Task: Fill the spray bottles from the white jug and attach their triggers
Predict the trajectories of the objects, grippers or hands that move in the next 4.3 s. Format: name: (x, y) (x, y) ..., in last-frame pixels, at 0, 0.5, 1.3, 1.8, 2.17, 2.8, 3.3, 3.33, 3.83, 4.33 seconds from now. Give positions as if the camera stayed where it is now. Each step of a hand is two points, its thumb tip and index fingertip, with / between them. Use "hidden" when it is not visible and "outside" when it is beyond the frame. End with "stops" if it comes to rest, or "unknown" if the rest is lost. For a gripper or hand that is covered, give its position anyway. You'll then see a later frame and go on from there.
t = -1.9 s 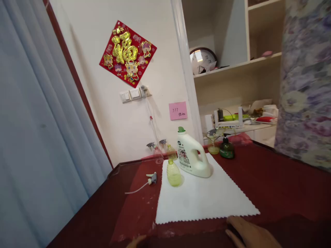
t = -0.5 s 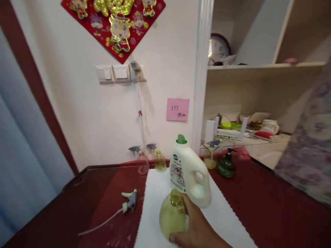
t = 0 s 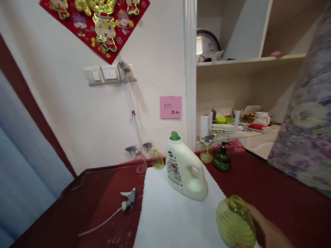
yellow ribbed spray bottle: (235, 223) (215, 226) (184, 229) (184, 230) (184, 230) (184, 230) (184, 229) (185, 230) (188, 232) (187, 235)
grey and pale green spray trigger: (130, 199) (130, 199) (150, 174) (148, 175) (172, 197) (173, 201) (179, 199) (179, 200) (183, 206) (185, 206)

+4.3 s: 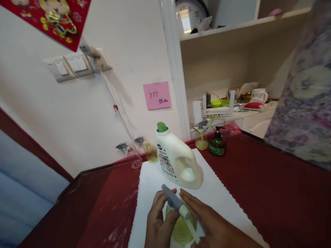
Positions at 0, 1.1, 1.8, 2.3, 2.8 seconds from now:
yellow ribbed spray bottle: (180, 227) (173, 222) (173, 224) (208, 208) (212, 153)
grey and pale green spray trigger: (175, 201) (167, 194) (166, 196) (207, 169) (210, 129)
left hand: (178, 208)/(175, 193) (186, 208)/(175, 192) (187, 238)/(175, 198) unknown
right hand: (193, 238)/(182, 194) (167, 200)/(172, 204) (170, 202)/(173, 204) (207, 173)/(212, 179) (210, 132)/(214, 132)

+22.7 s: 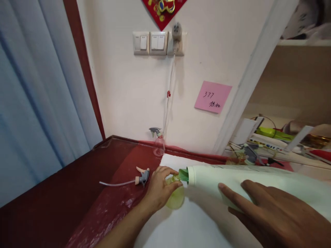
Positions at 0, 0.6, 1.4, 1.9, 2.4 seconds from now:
grey and peach spray trigger: (143, 177) (143, 177) (143, 177) (146, 174) (141, 166)
white jug with green spout: (253, 189) (249, 193) (207, 163) (214, 164) (214, 164)
left hand: (180, 183)/(179, 176) (178, 180)/(176, 170) (141, 176)/(138, 169) (142, 181)/(145, 174) (138, 172)/(139, 164)
right hand: (245, 216)/(222, 186) (248, 188)/(245, 169) (219, 158)/(223, 151) (221, 202)/(220, 188) (212, 223)/(207, 211)

